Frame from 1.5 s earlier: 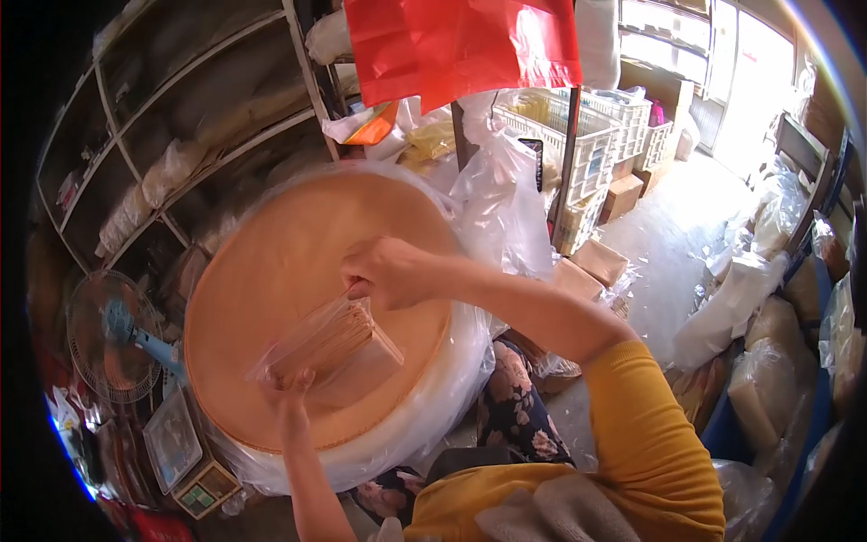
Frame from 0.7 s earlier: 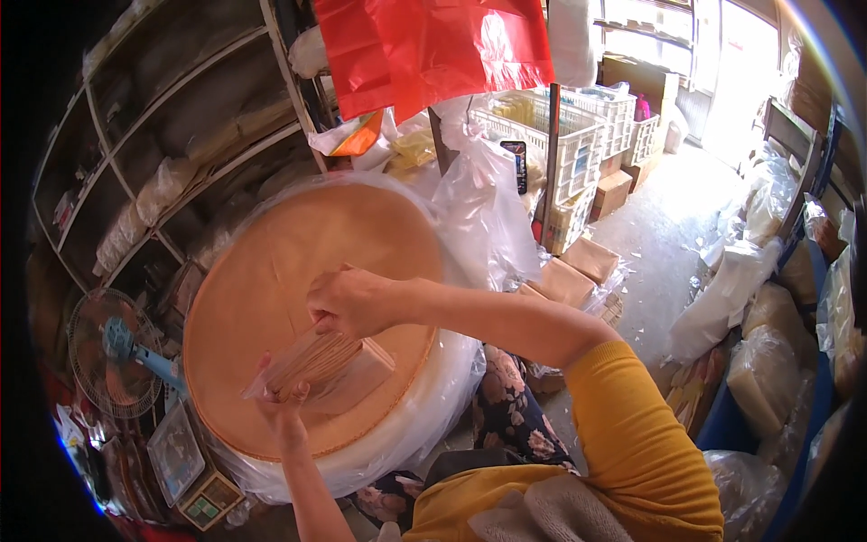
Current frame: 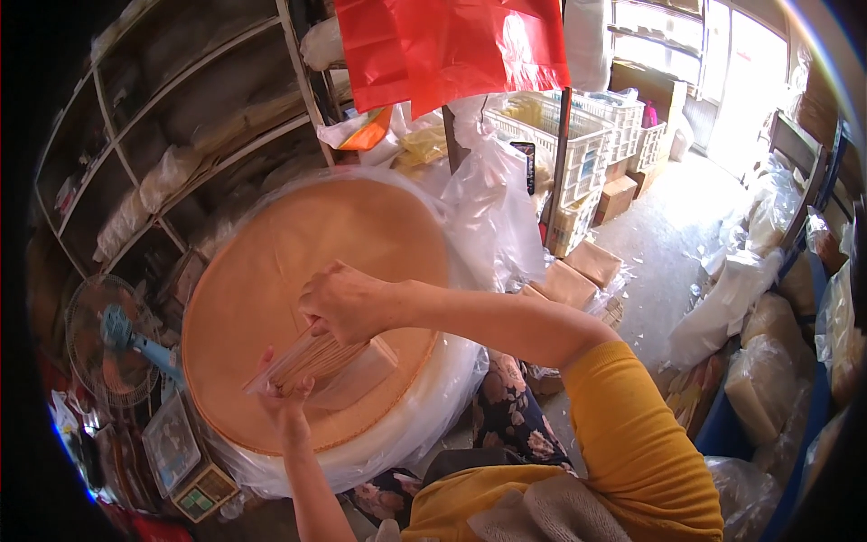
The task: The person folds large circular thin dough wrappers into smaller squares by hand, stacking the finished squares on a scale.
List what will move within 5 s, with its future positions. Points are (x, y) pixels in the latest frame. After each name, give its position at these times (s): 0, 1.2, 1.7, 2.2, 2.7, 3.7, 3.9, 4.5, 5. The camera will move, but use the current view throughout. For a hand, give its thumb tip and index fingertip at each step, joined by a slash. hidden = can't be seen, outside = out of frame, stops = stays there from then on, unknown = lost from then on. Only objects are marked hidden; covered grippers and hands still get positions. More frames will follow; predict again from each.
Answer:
clear plastic bag of folded dough wrappers: (332, 366) (338, 375) (341, 375) (333, 375) (376, 369) (380, 375) (381, 383) (380, 384) (455, 394)
left hand: (311, 376)/(270, 349) (314, 378)/(270, 348) (312, 382)/(274, 353) (293, 339)/(255, 320) (403, 363)/(378, 336) (374, 371)/(355, 346) (316, 415)/(298, 399) (343, 400)/(344, 395) (447, 434)/(430, 415)
right hand: (319, 330)/(323, 323) (300, 356)/(301, 347) (294, 367)/(287, 353) (316, 296)/(320, 300) (394, 316)/(402, 322) (391, 310)/(390, 313) (391, 296)/(395, 302) (407, 330)/(415, 338) (501, 338)/(473, 344)

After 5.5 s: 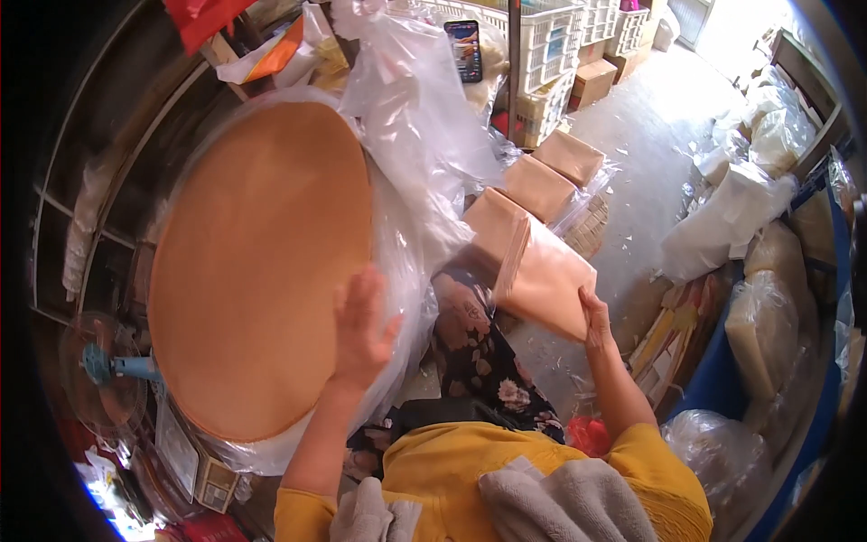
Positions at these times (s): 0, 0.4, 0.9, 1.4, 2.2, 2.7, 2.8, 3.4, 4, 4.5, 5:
clear plastic bag of folded dough wrappers: (545, 275) (507, 225) stops
thin tan dough wrapper: hidden hidden hidden hidden (287, 260) (287, 260) (287, 260) (272, 242) (196, 291) (280, 277) (265, 326)
right hand: (580, 290)/(566, 280) (529, 229)/(538, 222) (525, 225)/(550, 226) (494, 237)/(488, 209) (346, 334)/(338, 328) (324, 391)/(326, 391) (324, 389)/(324, 389) (299, 306)/(287, 279) (273, 399)/(251, 400) (419, 328)/(406, 331) (448, 328)/(431, 326)

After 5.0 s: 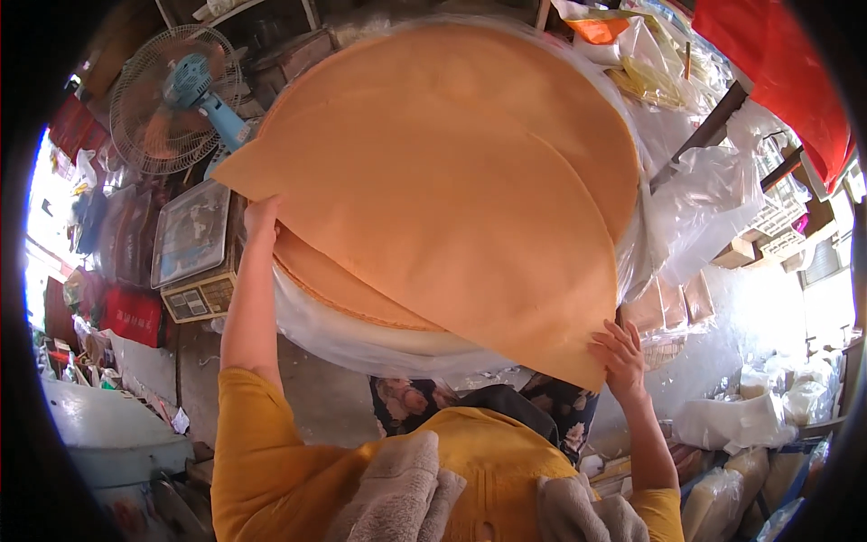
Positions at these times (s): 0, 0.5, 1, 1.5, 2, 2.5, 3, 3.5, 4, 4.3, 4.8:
thin tan dough wrapper: (440, 217) (444, 190) (435, 186) (437, 186) (438, 191) (432, 199) (433, 203) (450, 211) (487, 205) (488, 208) (502, 178)
left hand: (281, 198)/(276, 200) (354, 178)/(338, 162) (427, 220)/(416, 186) (344, 182)/(327, 156) (419, 272)/(425, 230) (403, 222)/(411, 199) (423, 172)/(411, 141) (407, 203)/(393, 173) (428, 236)/(450, 214) (425, 271)/(446, 236) (455, 238)/(445, 225)
right hand: (604, 354)/(598, 343) (642, 301)/(637, 313) (517, 284)/(511, 253) (545, 205)/(550, 179) (545, 152)/(545, 144) (523, 225)/(522, 221) (505, 220)/(498, 199) (576, 216)/(574, 195) (579, 250)/(565, 228) (558, 268)/(532, 237) (552, 247)/(553, 243)

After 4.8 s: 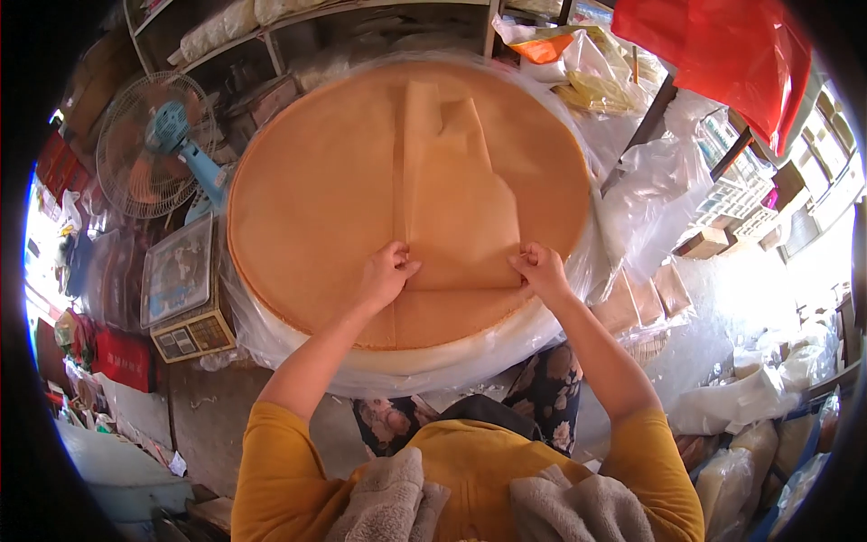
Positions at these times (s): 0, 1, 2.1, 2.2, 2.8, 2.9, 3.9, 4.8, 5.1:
thin tan dough wrapper: (457, 203) (442, 233) (436, 194) (439, 196) (441, 237) (439, 238) (440, 240) (443, 224) (438, 222)
left hand: (417, 263)/(407, 252) (451, 303)/(435, 262) (395, 179)/(393, 178) (397, 180)/(396, 177) (400, 273)/(386, 278) (412, 285)/(396, 294) (430, 315)/(430, 270) (392, 268)/(394, 251) (415, 230)/(395, 203)
right hand: (509, 261)/(512, 258) (482, 262)/(493, 255) (476, 175)/(476, 171) (483, 175)/(482, 170) (495, 207)/(510, 220) (483, 209)/(502, 221) (473, 239)/(469, 214) (496, 257)/(496, 247) (487, 236)/(500, 237)

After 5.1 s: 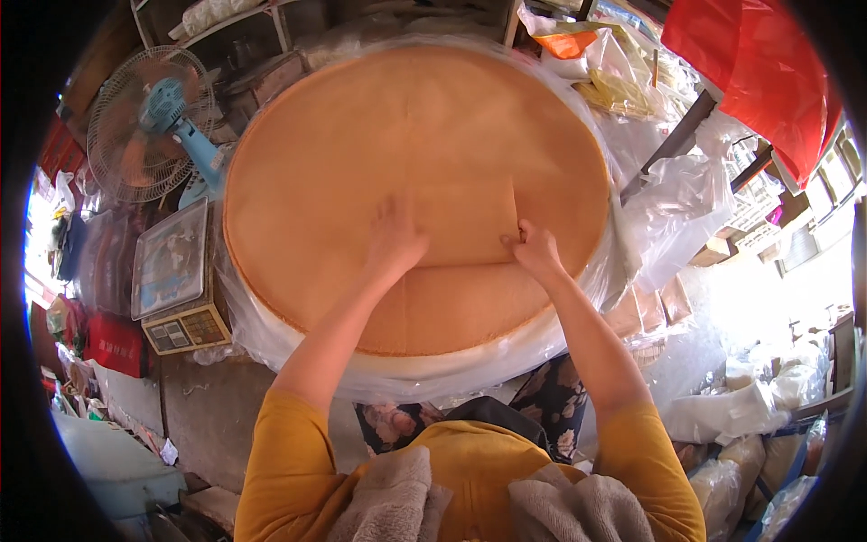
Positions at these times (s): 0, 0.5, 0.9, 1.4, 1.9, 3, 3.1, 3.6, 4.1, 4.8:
thin tan dough wrapper: (462, 224) (462, 231) (460, 256) (393, 269) (177, 259) (177, 269) stops
thin tan dough wrapper: hidden hidden hidden hidden (494, 204) (494, 204) (496, 207) (498, 201) (518, 158) (458, 195)
left hand: (432, 228)/(411, 197) (461, 225)/(443, 193) (437, 247)/(423, 215) (357, 305)/(346, 269) (155, 293)/(149, 282) (334, 320)/(333, 296) (357, 331)/(362, 310) (422, 340)/(425, 321) (441, 245)/(443, 244) (333, 172)/(333, 177)
right hand: (506, 238)/(519, 240) (475, 224)/(486, 194) (521, 233)/(531, 216) (451, 251)/(445, 240) (523, 293)/(519, 285) (438, 347)/(438, 343) (442, 336)/(442, 330) (472, 268)/(479, 266) (560, 273)/(558, 273) (637, 364)/(633, 357)

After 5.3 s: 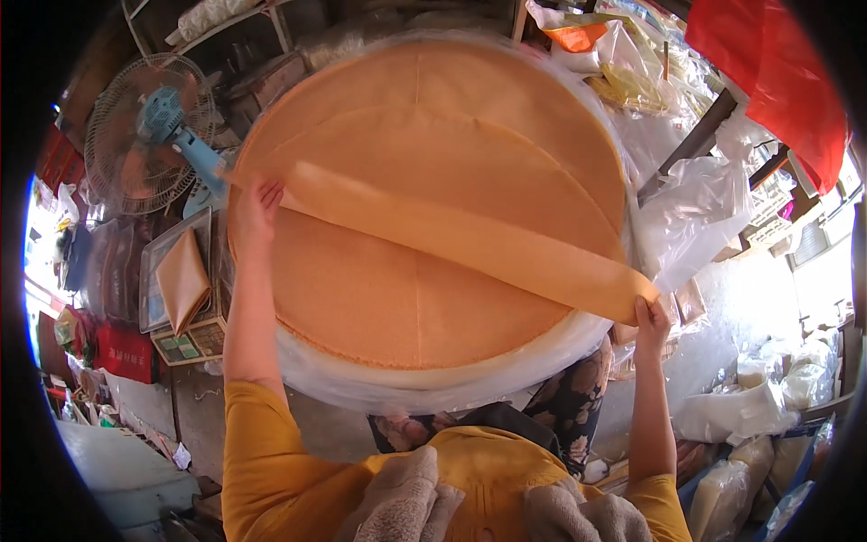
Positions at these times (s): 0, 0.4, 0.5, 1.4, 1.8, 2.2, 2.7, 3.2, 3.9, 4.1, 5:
thin tan dough wrapper: (436, 210) (433, 209) (434, 207) (425, 192) (426, 166) (432, 162) (421, 210) (423, 215) (429, 222) (433, 222) (488, 231)
left hand: (264, 180)/(270, 180) (335, 195)/(312, 182) (381, 217)/(364, 191) (294, 184)/(272, 172) (349, 185)/(329, 169) (408, 227)/(392, 195) (399, 231)/(381, 198) (391, 226)/(377, 198) (424, 186)/(409, 155) unknown
right hand: (640, 299)/(637, 299) (635, 291)/(639, 286) (613, 288)/(618, 270) (542, 285)/(555, 250) (539, 279)/(558, 245) (553, 264)/(553, 232) (498, 143)/(511, 126) (489, 207)/(488, 197) (474, 226)/(469, 202) (471, 213)/(469, 184) (569, 271)/(560, 243)

